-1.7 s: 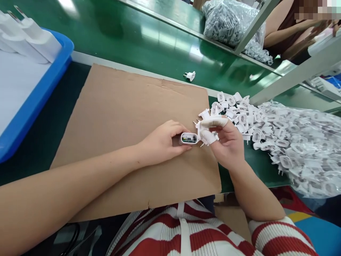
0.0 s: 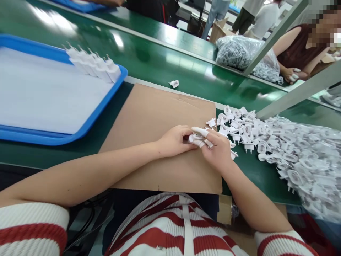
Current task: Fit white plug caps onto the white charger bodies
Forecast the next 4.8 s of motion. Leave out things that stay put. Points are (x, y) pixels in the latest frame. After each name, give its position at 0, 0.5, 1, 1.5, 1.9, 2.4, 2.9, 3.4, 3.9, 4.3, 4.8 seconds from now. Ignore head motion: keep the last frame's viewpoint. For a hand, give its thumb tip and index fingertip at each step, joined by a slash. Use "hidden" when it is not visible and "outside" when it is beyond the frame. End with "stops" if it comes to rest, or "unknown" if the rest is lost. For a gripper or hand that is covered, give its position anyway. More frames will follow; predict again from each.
white charger body: (190, 140) (22, 26) (51, 43) (74, 55) stops
white plug cap: (194, 139) (0, 13) (39, 34) (67, 49) stops
white plug cap: (174, 84) (174, 84) (174, 84) (198, 112) (214, 132) (210, 134) (215, 114) (216, 115) (215, 110) (212, 112) (208, 112)
white plug cap: hidden (207, 132) (208, 133) (206, 128) (209, 126) (207, 128) (216, 140) hidden hidden hidden hidden
left hand: (198, 148)/(194, 144) (50, 35)/(23, 29) (77, 8)/(73, 1) (164, 74)/(161, 72) (201, 136)/(200, 130) (197, 142)/(196, 135) (198, 134)/(201, 128) (194, 131)/(198, 128) (193, 136)/(198, 124) (201, 131)/(193, 135) (196, 124)/(194, 136)
right hand: (199, 142)/(194, 130) (208, 134)/(204, 130) (205, 137)/(205, 131) (212, 138)/(208, 138) (208, 131)/(210, 121) (207, 128)/(208, 120) (206, 138)/(209, 120) (207, 137)/(208, 129) (208, 135)/(209, 131) (205, 139)/(206, 135) (206, 138)/(206, 135)

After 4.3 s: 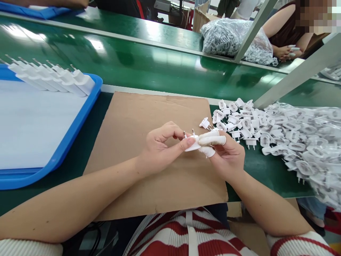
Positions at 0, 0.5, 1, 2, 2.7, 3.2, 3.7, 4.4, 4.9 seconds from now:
white plug cap: (192, 143) (190, 145) (202, 141) (191, 145) (193, 136) (184, 121) (182, 141) hidden hidden
white plug cap: hidden hidden hidden hidden hidden (189, 142) (195, 136) (193, 147) (195, 140)
left hand: (193, 140)/(186, 146) (186, 134)/(186, 147) (195, 139)/(194, 144) (189, 144)/(194, 145) (193, 137)/(195, 128) (186, 128)/(184, 116) (179, 135)/(187, 127) (193, 138)/(183, 154) (190, 135)/(183, 145)
right hand: (201, 148)/(200, 145) (201, 148)/(201, 144) (202, 145)/(201, 142) (200, 151)/(200, 145) (206, 147)/(200, 146) (208, 138)/(213, 127) (203, 141)/(200, 132) (201, 150)/(203, 139) (200, 144)/(194, 141)

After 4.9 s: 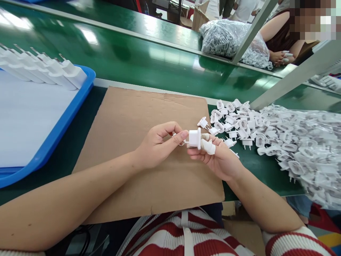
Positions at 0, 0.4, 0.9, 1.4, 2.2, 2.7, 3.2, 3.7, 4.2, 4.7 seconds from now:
white plug cap: (194, 139) (194, 138) (186, 133) (188, 139) (184, 138) stops
white plug cap: hidden hidden hidden hidden (209, 121) (190, 134) (191, 129) (184, 127) (184, 130) (171, 130)
white plug cap: hidden hidden hidden hidden (224, 123) (201, 133) (204, 129) (206, 128) (202, 131) (199, 133)
white plug cap: hidden hidden hidden hidden hidden (205, 144) (209, 142) (214, 141) (213, 143) (215, 147)
left hand: (189, 133)/(182, 144) (186, 132)/(184, 143) (182, 131)/(178, 137) (184, 137)/(180, 141) (184, 131)/(182, 120) (191, 140)/(193, 125) (190, 133)/(191, 123) (184, 128)/(191, 122) (186, 125)/(190, 126) (185, 118)/(176, 126)
right hand: (199, 143)/(193, 140) (197, 143)/(189, 145) (223, 123)/(233, 117) (233, 127)/(231, 118) (219, 121)/(217, 117) (204, 138)/(200, 130) (210, 127)/(204, 126) (212, 126)/(205, 125) (210, 128)/(205, 124) (208, 131)/(205, 128)

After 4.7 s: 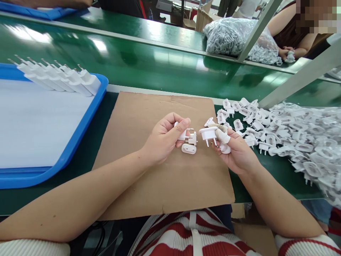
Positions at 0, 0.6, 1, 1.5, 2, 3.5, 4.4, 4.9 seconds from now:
white plug cap: (181, 132) (174, 128) (173, 126) (180, 132) (184, 138) (180, 144) (183, 142) (183, 136)
white plug cap: (208, 134) (208, 135) (209, 136) (206, 157) stops
white plug cap: (224, 148) (223, 149) (224, 149) (220, 140) (213, 143) (212, 141) (210, 141) hidden
left hand: (194, 119)/(184, 127) (179, 117)/(190, 119) (179, 117)/(195, 117) (180, 117)/(191, 121) (205, 134)/(194, 143) (192, 116)/(203, 141) (204, 140)/(200, 135) (195, 137)/(191, 138)
right hand: (216, 132)/(213, 128) (214, 133)/(209, 129) (214, 133)/(210, 128) (208, 139)/(208, 125) (205, 154)/(212, 123) (205, 150)/(218, 126) (201, 157)/(226, 118) (217, 113)/(221, 99)

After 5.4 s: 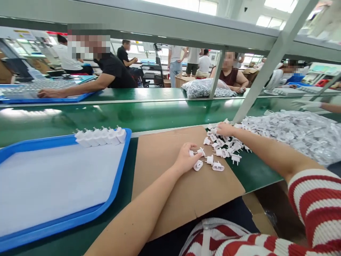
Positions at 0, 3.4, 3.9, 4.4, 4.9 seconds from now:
left hand: (201, 154)/(197, 148) (203, 155)/(199, 152) (203, 154)/(199, 152) (203, 155)/(199, 152) (202, 146)/(198, 141)

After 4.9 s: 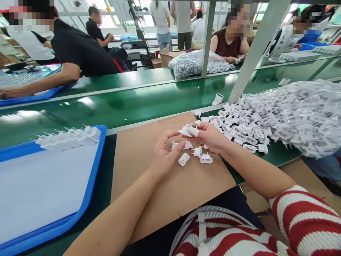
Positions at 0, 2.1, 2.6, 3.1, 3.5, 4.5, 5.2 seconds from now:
white charger body: hidden hidden (167, 137) (183, 159) (185, 156) stops
white plug cap: (186, 132) hidden (186, 140) (186, 142) (182, 147) (196, 190) (189, 145)

